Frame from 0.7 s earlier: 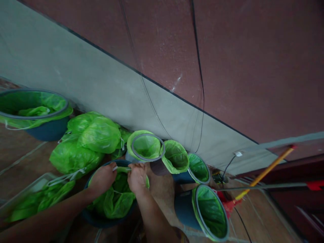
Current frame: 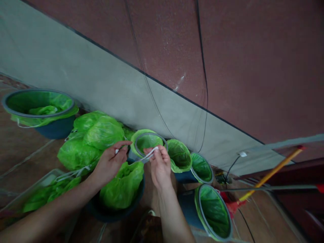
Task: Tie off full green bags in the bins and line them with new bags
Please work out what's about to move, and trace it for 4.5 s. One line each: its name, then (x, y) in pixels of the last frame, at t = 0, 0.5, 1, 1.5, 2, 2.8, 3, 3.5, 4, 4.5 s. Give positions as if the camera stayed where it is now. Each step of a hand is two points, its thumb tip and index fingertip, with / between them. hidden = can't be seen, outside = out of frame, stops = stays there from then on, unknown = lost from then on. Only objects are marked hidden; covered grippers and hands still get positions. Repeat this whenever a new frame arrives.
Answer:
full green drawstring bag: (120, 186) (116, 191) (124, 191) (120, 186) (120, 190) (118, 192) (118, 191) (119, 194) stops
left hand: (128, 148)/(131, 145) (128, 140)/(131, 136) unknown
right hand: (154, 149)/(153, 151) (120, 168)/(119, 173) (145, 153)/(143, 154) (140, 175)/(140, 177) (136, 166)/(135, 173) (143, 158)/(136, 164) (134, 171)/(133, 175) (135, 170)/(131, 170) (133, 172)/(132, 171) (143, 166)/(141, 167)

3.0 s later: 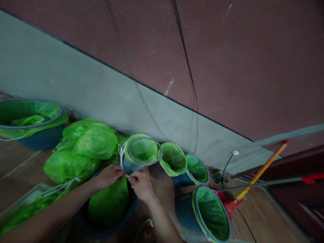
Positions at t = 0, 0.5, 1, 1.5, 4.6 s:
left hand: (126, 171)/(121, 180) (124, 181)/(132, 181) (126, 176)/(129, 179) (129, 173)/(131, 177) (126, 175)/(131, 176)
right hand: (127, 179)/(126, 182) (128, 178)/(123, 177) (125, 179)/(124, 179) (135, 172)/(134, 174) (129, 176)/(126, 178)

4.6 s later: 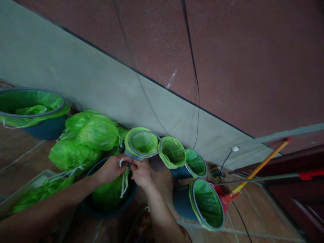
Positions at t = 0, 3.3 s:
full green drawstring bag: (109, 190) (87, 125)
left hand: (127, 164)/(131, 165) (75, 142)/(77, 135)

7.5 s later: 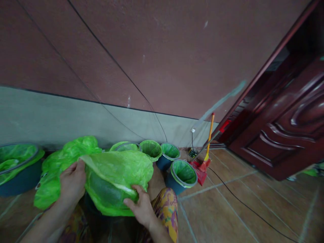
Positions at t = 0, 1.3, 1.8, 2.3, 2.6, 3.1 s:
empty green drawstring bag: (117, 180) (148, 164) (147, 166) (148, 160) (148, 159) (136, 171)
left hand: (86, 160)/(89, 161) (109, 157)/(113, 152) (106, 155)/(110, 151) (105, 156)/(108, 152) (104, 163)/(103, 161) (90, 163)/(94, 161)
right hand: (128, 198)/(131, 187) (178, 180)/(175, 171) (189, 185)/(185, 178) (192, 183)/(192, 174) (185, 198)/(176, 189) (163, 219)/(154, 194)

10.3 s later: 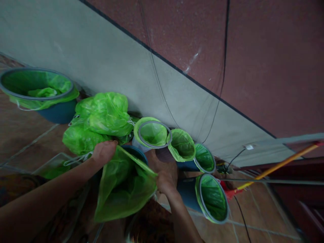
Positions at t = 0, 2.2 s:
left hand: (115, 147)/(116, 147) (128, 153)/(128, 154)
right hand: (152, 175)/(152, 176) (145, 161)/(143, 163)

